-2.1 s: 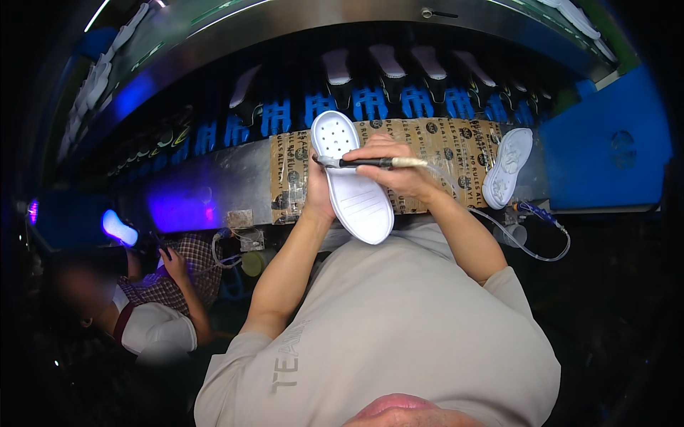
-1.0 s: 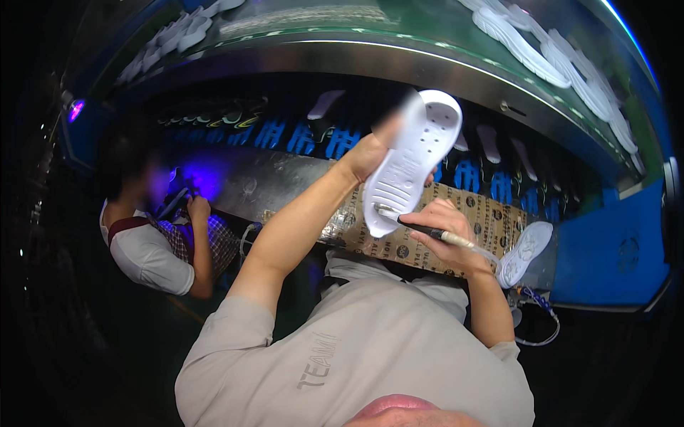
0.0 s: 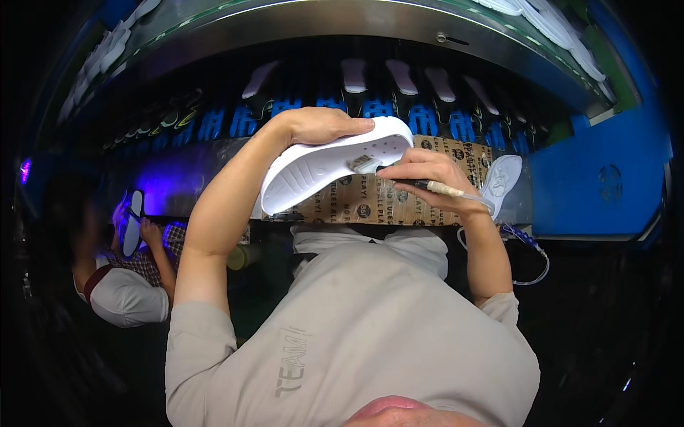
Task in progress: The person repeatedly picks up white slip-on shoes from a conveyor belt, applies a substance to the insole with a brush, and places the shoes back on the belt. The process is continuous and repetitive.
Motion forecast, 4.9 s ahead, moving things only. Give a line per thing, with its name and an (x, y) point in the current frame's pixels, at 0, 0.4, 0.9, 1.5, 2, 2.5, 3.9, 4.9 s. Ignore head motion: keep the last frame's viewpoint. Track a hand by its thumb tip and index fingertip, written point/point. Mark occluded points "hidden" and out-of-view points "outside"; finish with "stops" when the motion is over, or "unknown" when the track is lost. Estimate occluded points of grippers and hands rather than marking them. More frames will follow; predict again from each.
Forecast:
black-handled glue brush with hose: (411, 180) (423, 186) (439, 188) (424, 191) (441, 161) (352, 159) (361, 200) (396, 183)
white shoe sole: (333, 160) (325, 160) (321, 49) outside hidden hidden hidden hidden
white shoe sole: hidden hidden hidden (125, 35) (261, 132) (342, 190) (294, 115) (329, 153)
left hand: (376, 126)/(355, 140) (352, 111)/(345, 128) outside (132, 48)/(112, 60) (200, 105)/(236, 80) (303, 153)/(341, 143) (240, 86)/(302, 71) (376, 106)/(361, 127)
right hand: (395, 198)/(381, 181) (410, 198)/(400, 179) (424, 197)/(419, 177) (415, 199)/(410, 181) (430, 162)/(427, 149) (342, 159)/(340, 145) (346, 209)/(336, 195) (383, 193)/(366, 177)

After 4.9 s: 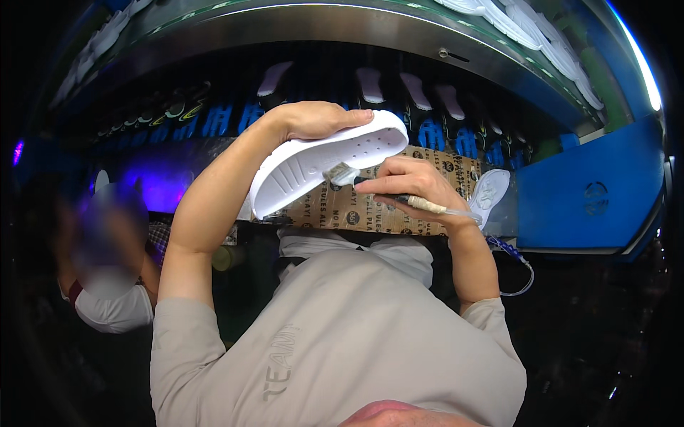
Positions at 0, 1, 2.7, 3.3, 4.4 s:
black-handled glue brush with hose: (391, 194) (441, 177) (370, 176) (406, 178) (359, 191)
white shoe sole: (326, 160) (327, 47) hidden hidden hidden
white shoe sole: hidden hidden outside (325, 203) (321, 157)
left hand: (377, 117)/(358, 136) outside (136, 12)/(143, 8) (293, 165)/(339, 167) (287, 123)/(335, 119)
right hand: (377, 203)/(362, 187) (422, 191)/(424, 161) (362, 178)/(363, 165) (391, 177)/(386, 165) (342, 199)/(336, 184)

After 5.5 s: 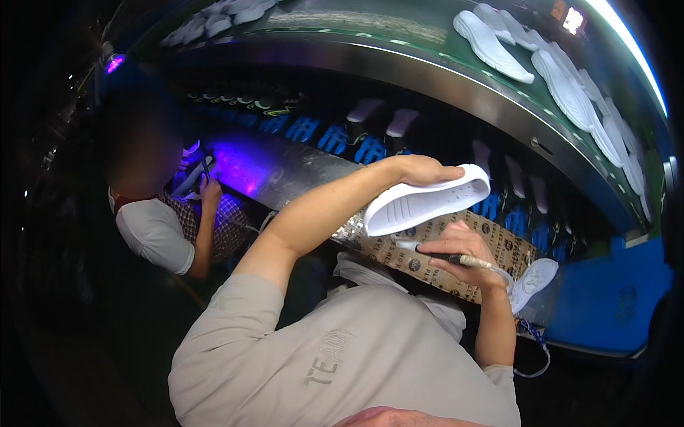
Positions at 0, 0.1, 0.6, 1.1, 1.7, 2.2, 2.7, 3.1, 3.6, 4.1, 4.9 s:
black-handled glue brush with hose: (444, 255) (457, 238) (474, 240) (475, 226) (472, 248) (453, 255) (464, 246) (476, 233) (422, 219) (427, 224) (431, 256)
white shoe sole: (427, 202) (424, 205) (400, 207) (401, 204) outside outside outside hidden hidden hidden hidden
white shoe sole: hidden hidden hidden hidden hidden (256, 9) (289, 26) (371, 227) (402, 233) (397, 211) (408, 156)
left hand: (464, 173)/(446, 185) (463, 179)/(444, 189) (446, 183)/(425, 191) (431, 167)/(430, 186) outside (254, 23)/(233, 16) (251, 33)/(252, 33) (359, 174)/(395, 180) (393, 190)/(425, 197) (388, 171)/(421, 175) (404, 112)/(451, 140)
right hand: (433, 255)/(426, 239) (439, 248)/(434, 232) (457, 250)/(452, 234) (456, 231)/(458, 213) (460, 248)/(467, 231) (444, 256)/(447, 240) (453, 243)/(455, 231) (467, 232)/(467, 220) (418, 215)/(419, 201) (413, 225)/(412, 211) (413, 264)/(408, 248)

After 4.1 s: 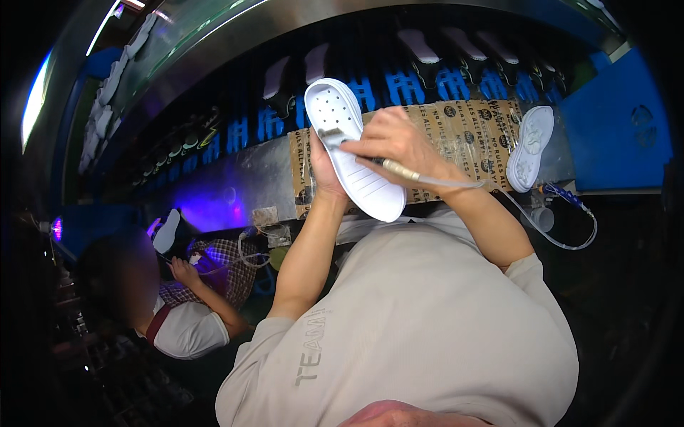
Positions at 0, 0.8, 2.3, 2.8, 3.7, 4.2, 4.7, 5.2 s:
black-handled glue brush with hose: (372, 158) (390, 195) (441, 137) (402, 134) (439, 146) (433, 152) (450, 138) (387, 149)
white shoe sole: (352, 152) (320, 97) (337, 147) (357, 141) outside outside hidden hidden
white shoe sole: hidden hidden hidden hidden (100, 118) (95, 120) (169, 114) (333, 178)
left hand: (307, 128)/(343, 108) (265, 73)/(331, 61) (347, 98)/(344, 118) (331, 93)/(364, 99) (148, 61)/(121, 70) (128, 108)/(115, 125) (137, 181)/(141, 144) (296, 157)/(341, 141)
right hand: (359, 168)/(346, 157) (376, 213)/(361, 201) (427, 153)/(407, 136) (386, 139)/(378, 120) (432, 149)/(429, 136) (428, 156)/(422, 143) (440, 139)/(436, 128) (372, 156)/(363, 142)

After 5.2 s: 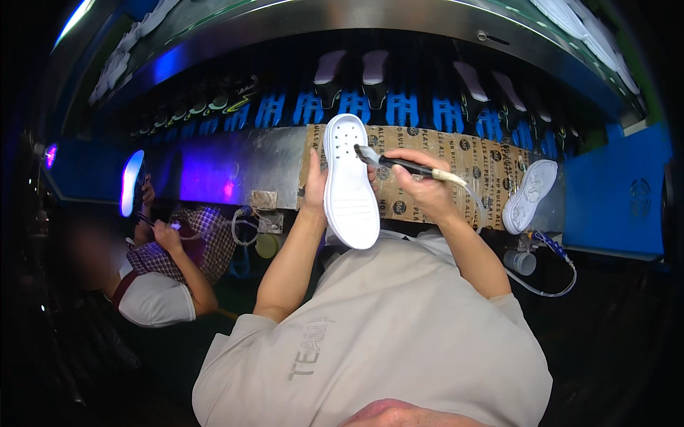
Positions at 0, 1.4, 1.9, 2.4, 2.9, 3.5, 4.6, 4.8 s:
black-handled glue brush with hose: (408, 167) (385, 191) (394, 195) (420, 199) (459, 193) (464, 154) (435, 173) (431, 178)
white shoe sole: (349, 181) (341, 134) (367, 110) (386, 148) (369, 158) (366, 162) outside outside
left hand: (313, 152)/(361, 148) (300, 104)/(350, 92) (337, 61)/(390, 80) (426, 108)/(409, 124) (414, 121)/(390, 130) (382, 108)/(390, 133) outside outside
right hand: (394, 170)/(388, 155) (371, 199)/(361, 187) (385, 209)/(370, 195) (411, 210)/(391, 198) (444, 204)/(424, 191) (441, 166)/(434, 142) (427, 173)/(427, 159) (425, 178)/(426, 163)

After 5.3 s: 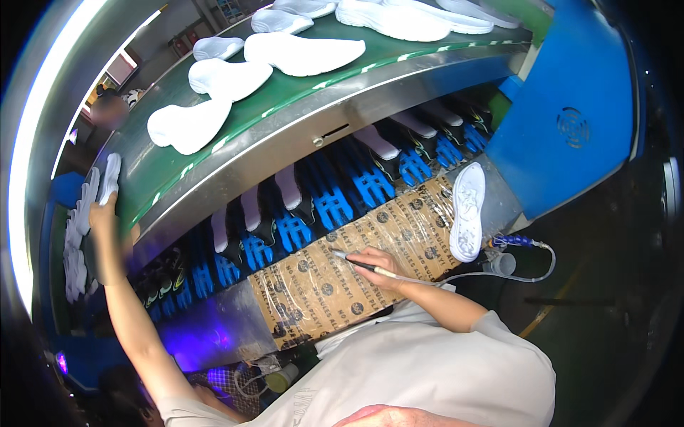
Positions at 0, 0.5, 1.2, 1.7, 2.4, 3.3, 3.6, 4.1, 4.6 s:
black-handled glue brush with hose: (363, 265) (372, 248) (312, 292) (318, 310) (335, 329) (358, 287) (362, 272) (359, 311) (385, 279)
white shoe sole: (109, 179) (239, 298) (320, 295) (307, 290) (262, 251) (296, 279) (289, 284) (290, 249) (191, 62)
left hand: (113, 191)/(97, 201) (186, 293)/(204, 263) (275, 287)/(304, 263) (262, 283)/(283, 259) (203, 261)/(246, 230) (294, 256)/(294, 261) (289, 263)/(294, 271) (234, 237)/(275, 220) (104, 202)/(94, 209)
right hand: (358, 270)/(351, 257) (363, 251)/(356, 243) (304, 302)/(290, 293) (312, 315)/(297, 309) (325, 341)/(310, 337) (351, 303)/(329, 302) (357, 287)/(337, 279) (349, 329)/(332, 311) (375, 290)/(365, 274)

